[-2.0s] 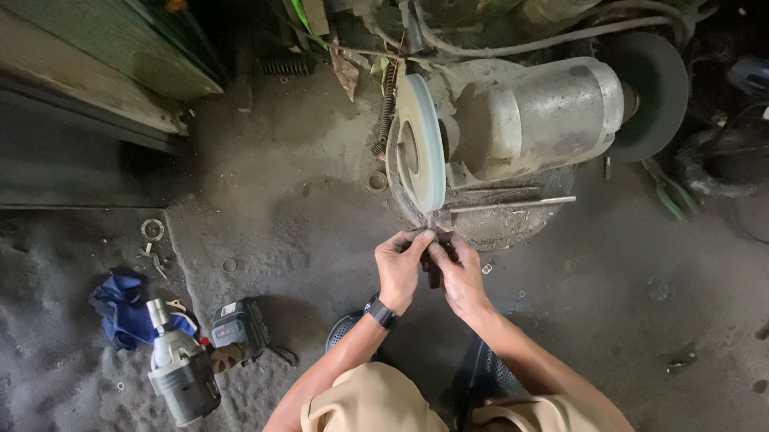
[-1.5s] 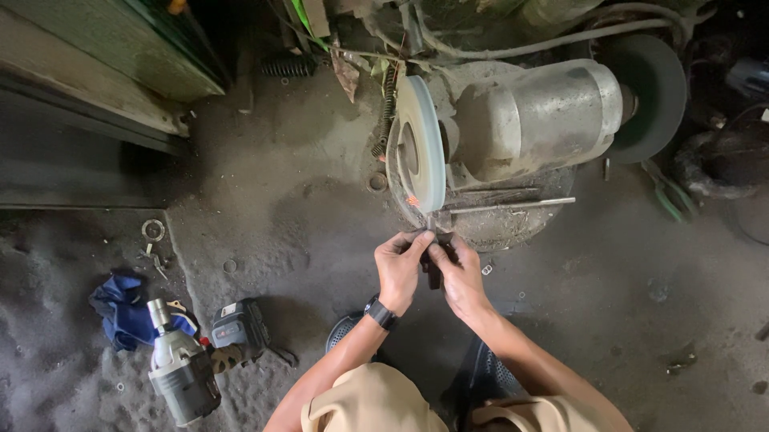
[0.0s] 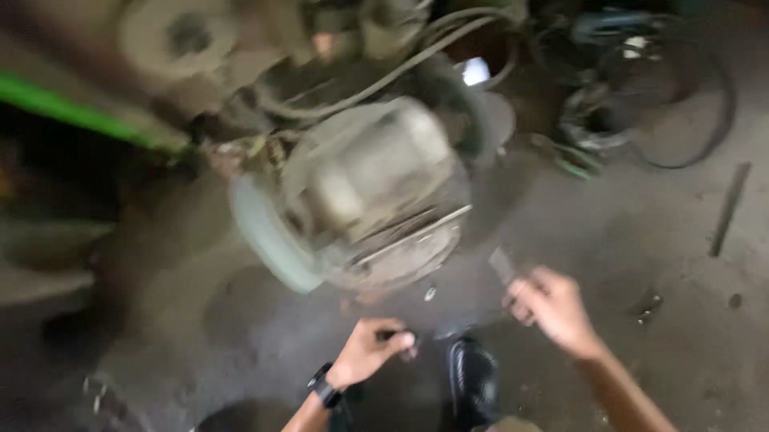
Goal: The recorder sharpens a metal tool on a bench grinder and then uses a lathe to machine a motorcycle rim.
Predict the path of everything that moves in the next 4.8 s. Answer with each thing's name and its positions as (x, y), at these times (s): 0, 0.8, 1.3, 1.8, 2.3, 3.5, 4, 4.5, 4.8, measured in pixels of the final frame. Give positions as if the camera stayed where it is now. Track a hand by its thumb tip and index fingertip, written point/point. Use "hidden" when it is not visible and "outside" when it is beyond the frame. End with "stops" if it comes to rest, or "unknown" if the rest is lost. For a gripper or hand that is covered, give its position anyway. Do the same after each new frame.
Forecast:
dark metal lathe cutting tool: (514, 283) (543, 39) (469, 297) (369, 395) (365, 420) (370, 403) (398, 279) (379, 264) (380, 263)
left hand: (408, 337)/(409, 344) (433, 321)/(445, 302) (420, 334)/(422, 298) (351, 419)/(352, 391) (363, 431)/(358, 412) (365, 420)/(361, 395) (390, 293)/(392, 285) (375, 276)/(373, 268) (376, 274)/(373, 275)
right hand: (515, 286)/(515, 292) (551, 57)/(560, 50) (474, 314)/(468, 293) (382, 396)/(385, 370) (385, 421)/(385, 405) (393, 410)/(386, 380) (408, 290)/(405, 268) (387, 266)/(388, 251) (386, 266)/(390, 253)

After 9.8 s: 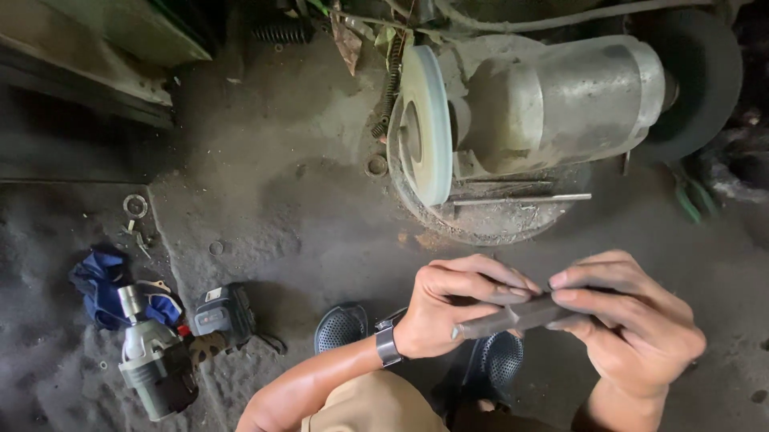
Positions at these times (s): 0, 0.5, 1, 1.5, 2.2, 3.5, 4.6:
dark metal lathe cutting tool: (529, 314) (522, 328) (504, 278) (473, 228) stops
left hand: (508, 311)/(519, 299) (505, 327)/(514, 311) (501, 296)/(499, 274) (473, 233)/(471, 228) (472, 228)/(469, 227) stops
right hand: (544, 323)/(568, 287) (544, 332)/(569, 298) (516, 288)/(524, 257) (482, 238)/(479, 215) (479, 232)/(483, 209) stops

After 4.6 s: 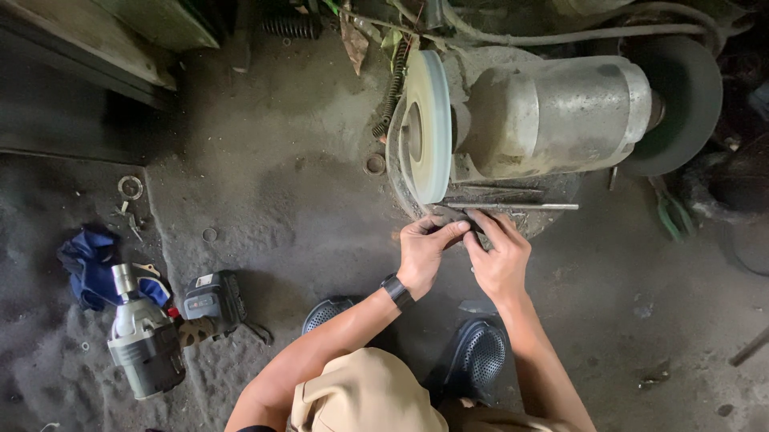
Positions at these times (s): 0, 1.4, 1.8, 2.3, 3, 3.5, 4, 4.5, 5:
dark metal lathe cutting tool: (465, 220) (464, 218) (500, 276) (517, 324) (517, 330) (492, 262) (469, 226) (468, 220) (468, 219)
left hand: (461, 225)/(461, 221) (459, 223)/(458, 223) (498, 291)/(497, 268) (505, 323)/(516, 307) (505, 325)/(517, 311) (496, 279)/(492, 263) (464, 231)/(463, 229) (464, 226)/(463, 224) (463, 225)/(462, 223)
right hand: (468, 230)/(473, 209) (468, 228)/(473, 208) (512, 271)/(516, 260) (525, 309)/(533, 317) (530, 322)/(536, 326) (510, 267)/(507, 253) (474, 235)/(479, 214) (474, 231)/(479, 209) (472, 229)/(477, 208)

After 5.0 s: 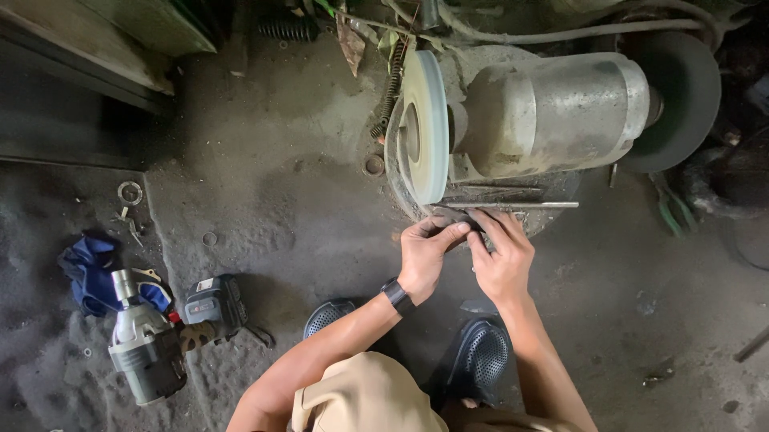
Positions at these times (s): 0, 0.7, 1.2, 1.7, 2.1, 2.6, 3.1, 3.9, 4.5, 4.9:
dark metal lathe cutting tool: (466, 221) (465, 220) (465, 220) (464, 219) (465, 219) (465, 220) (497, 293) (510, 338) stops
left hand: (461, 227)/(460, 225) (460, 226)/(458, 225) (460, 225)/(458, 224) (460, 225)/(458, 225) (460, 225)/(459, 222) (460, 225)/(460, 222) (495, 304)/(496, 284) (498, 334)/(508, 320) stops
right hand: (470, 231)/(474, 210) (469, 230)/(473, 210) (468, 231)/(473, 210) (468, 230)/(474, 211) (468, 230)/(474, 210) (468, 230)/(474, 210) (513, 286)/(517, 284) (521, 335)/(529, 340) stops

